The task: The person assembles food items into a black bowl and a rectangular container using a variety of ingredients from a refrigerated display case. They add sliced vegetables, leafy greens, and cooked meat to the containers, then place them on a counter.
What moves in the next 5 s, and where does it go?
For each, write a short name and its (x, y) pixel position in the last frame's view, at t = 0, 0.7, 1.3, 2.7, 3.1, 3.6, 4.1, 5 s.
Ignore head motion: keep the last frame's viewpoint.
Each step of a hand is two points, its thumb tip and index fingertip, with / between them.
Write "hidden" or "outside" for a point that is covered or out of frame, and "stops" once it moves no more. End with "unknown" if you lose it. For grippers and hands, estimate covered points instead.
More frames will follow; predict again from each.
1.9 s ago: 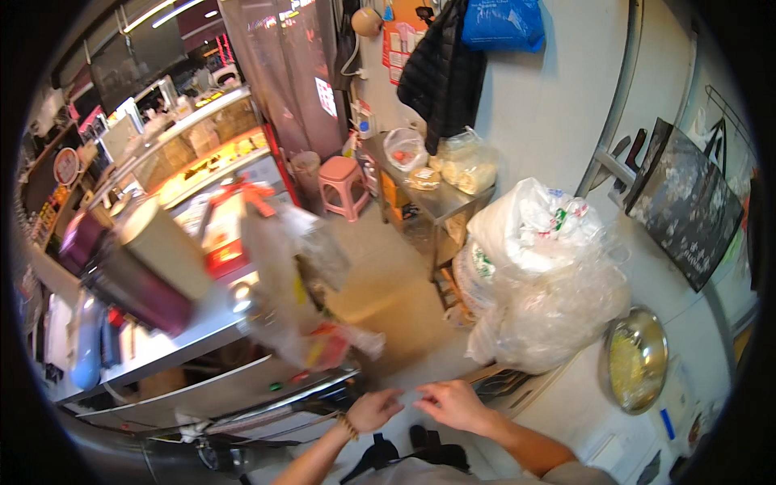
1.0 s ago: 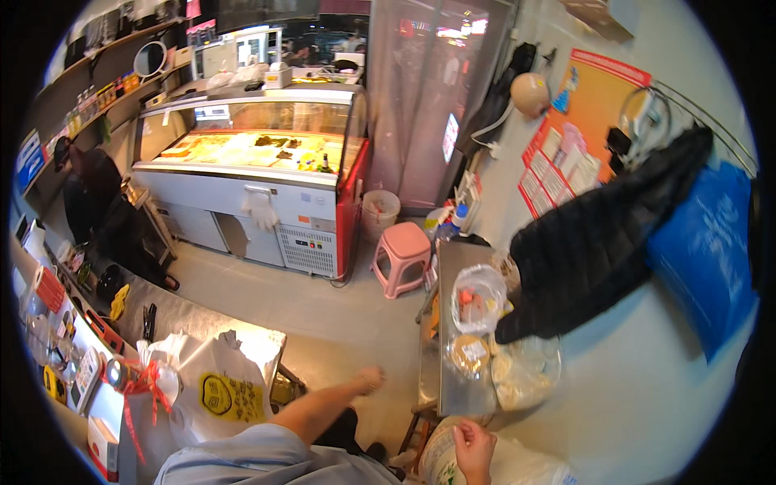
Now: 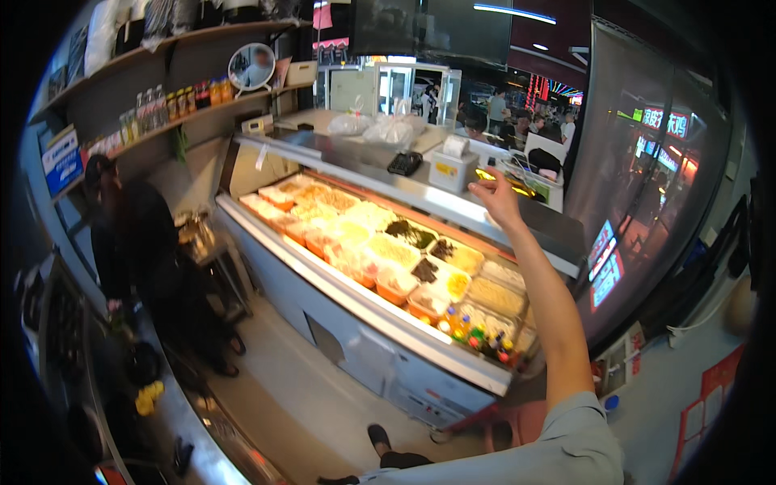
white paper order receipt: (456, 147) (261, 250) (262, 198) (259, 168) (265, 168) (274, 164) stops
left hand: (294, 478)/(294, 476) (268, 253)/(277, 247) (258, 182)/(270, 182) (263, 163)/(274, 163) (268, 176)/(278, 180) (277, 170)/(285, 174) (273, 233)/(277, 230) (275, 242)/(279, 237)
right hand: (472, 190)/(486, 173) (270, 265)/(280, 238) (268, 218)/(272, 221) (265, 190)/(267, 193) (273, 208)/(277, 208) (276, 215)/(278, 217) (305, 252)/(314, 252) unknown

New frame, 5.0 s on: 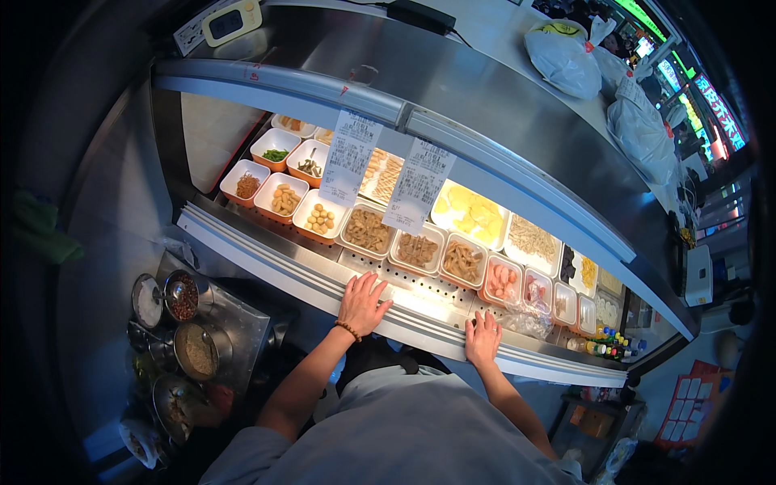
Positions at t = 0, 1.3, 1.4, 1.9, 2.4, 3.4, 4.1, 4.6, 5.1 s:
clear plastic container lid: hidden hidden hidden hidden hidden outside (370, 475) (401, 480) (427, 484)
left hand: (390, 303)/(384, 283) (377, 383)/(369, 377) (385, 439)/(382, 436) (408, 479)/(412, 474) outside/(373, 481) outside outside outside outside

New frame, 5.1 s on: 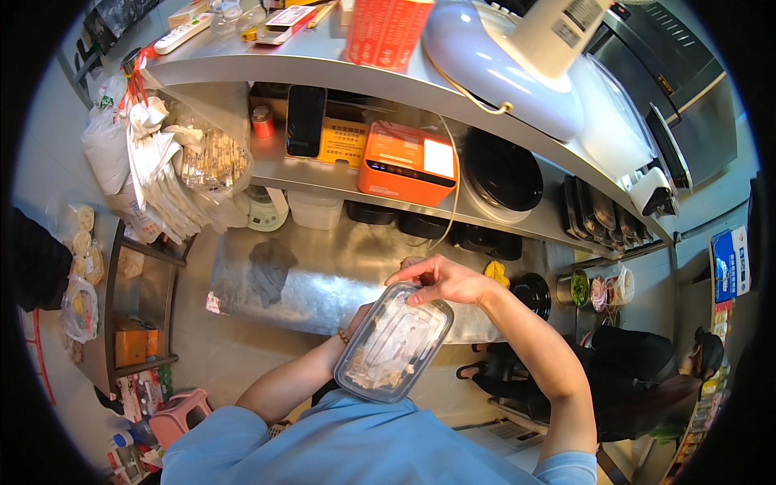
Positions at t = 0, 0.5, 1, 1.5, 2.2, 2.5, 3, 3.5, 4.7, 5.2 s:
black rectangular container of cooked meat: (394, 344) (359, 319) (246, 308) (304, 322) outside hidden hidden hidden hidden hidden
clear plastic container lid: (394, 342) (371, 329) (348, 256) (348, 256) hidden hidden hidden hidden hidden hidden
left hand: (396, 299)/(422, 309) (340, 283)/(367, 293) (222, 284)/(240, 268) (284, 288)/(320, 284) (527, 464)/(522, 463) outside outside outside outside outside
right hand: (410, 307)/(390, 287) (385, 288)/(388, 286) (359, 283)/(347, 268) (350, 306)/(349, 295) outside unknown

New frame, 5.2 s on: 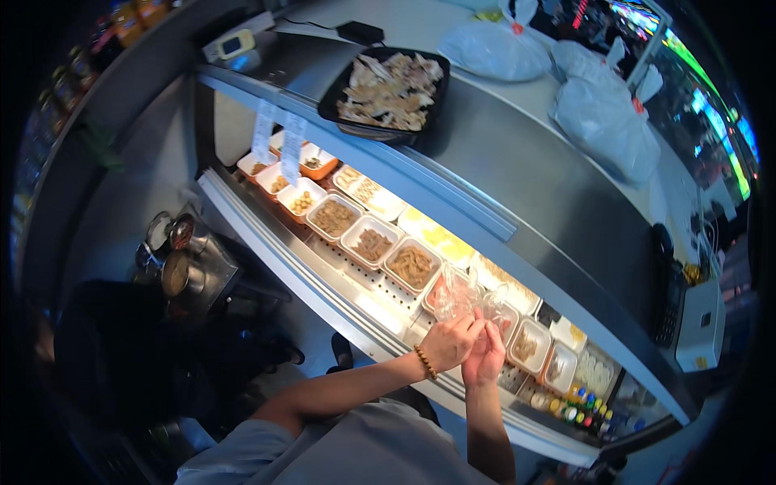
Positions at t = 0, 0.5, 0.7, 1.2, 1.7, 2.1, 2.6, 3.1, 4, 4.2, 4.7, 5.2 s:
black rectangular container of cooked meat: (388, 93) (388, 93) (388, 93) (388, 93) (388, 93) (422, 112) (352, 273) (333, 280) (349, 262) (377, 253) (426, 238) (407, 240)
first handful of potato slices: hidden hidden hidden hidden hidden hidden hidden hidden hidden (471, 230) (437, 225) (397, 245)
left hand: (476, 338)/(474, 330) (454, 353)/(458, 346) (443, 332)/(448, 325) (423, 366)/(417, 361) (311, 87)/(323, 106) (394, 138)/(382, 153) (297, 304)/(301, 294) (301, 309)/(303, 297) (325, 300)/(323, 278) (353, 288)/(352, 269) (407, 266)/(404, 251) (386, 269)/(385, 253)
right hand: (493, 327)/(486, 317) (506, 307)/(482, 283) (488, 312)/(474, 280) (482, 304)/(468, 289) (452, 276)/(431, 268) (470, 310)/(451, 304) (455, 328)/(447, 325) (416, 328)/(414, 327) (456, 227)/(467, 219) (469, 225)/(472, 218) (441, 232)/(439, 224) (454, 214)/(454, 213)

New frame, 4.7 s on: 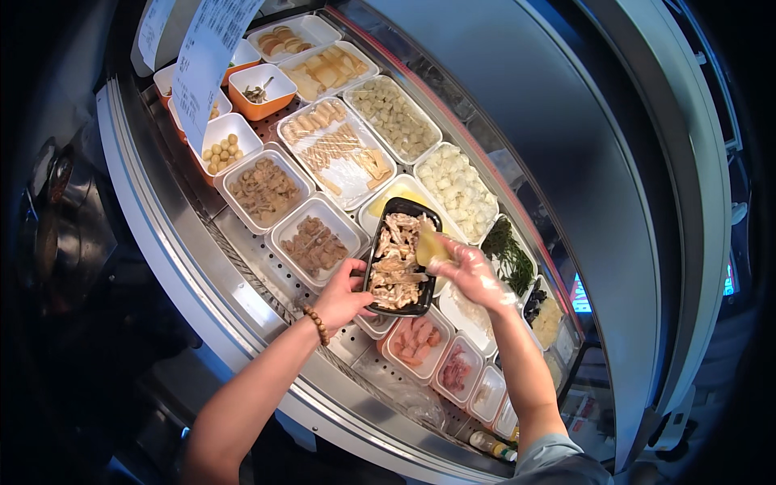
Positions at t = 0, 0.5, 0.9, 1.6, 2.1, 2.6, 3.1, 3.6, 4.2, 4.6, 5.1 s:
black rectangular container of cooked meat: (403, 257) (378, 255) (373, 245) (391, 249) (410, 273) (417, 285) (400, 232) (386, 229) (455, 238) (471, 242) (444, 262)
first handful of potato slices: (429, 247) (362, 262) (358, 252) (368, 255) (384, 279) (393, 292) (382, 252) (379, 260) (447, 259) (463, 259) hidden
second handful of potato slices: hidden hidden (422, 227) (402, 242) (394, 292) (402, 309) (395, 268) (393, 275) (456, 271) (472, 274) hidden
handful of dark green seaweed strips: hidden hidden hidden hidden hidden hidden (501, 250) (496, 231) (538, 235) (549, 249) (459, 280)
left hand: (373, 297)/(368, 271) (342, 299)/(339, 270) (339, 290)/(334, 252) (350, 290)/(349, 253) (363, 305)/(369, 267) (371, 313)/(379, 278) (361, 279)/(361, 242) (363, 285)/(361, 248) (438, 277)/(433, 248) (457, 279)/(451, 252) (432, 314)/(428, 279)
right hand: (435, 261)/(429, 245) (441, 228)/(439, 225) (420, 226)/(428, 216) (401, 265)/(405, 236) (415, 294)/(427, 262) (446, 321)/(459, 303) (502, 276)/(513, 264) (503, 233)/(509, 222) (549, 235)/(550, 224) (564, 256)/(565, 234) (471, 294)/(474, 279)

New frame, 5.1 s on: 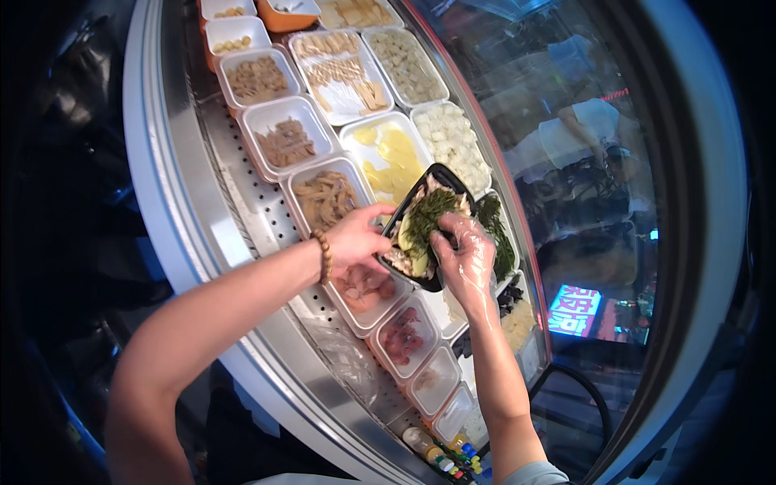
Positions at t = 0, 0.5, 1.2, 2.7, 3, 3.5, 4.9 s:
black rectangular container of cooked meat: (424, 227) (394, 225) (272, 175) outside outside outside outside
handful of dark green seaweed strips: (430, 218) (392, 215) (274, 171) outside outside outside outside
left hand: (390, 249)/(397, 215) (319, 290)/(317, 218) (181, 192)/(225, 158) (121, 21)/(143, 5) outside outside outside
right hand: (441, 239)/(447, 222) (509, 236)/(510, 220) (329, 257)/(340, 241) (245, 24)/(250, 22) outside outside outside

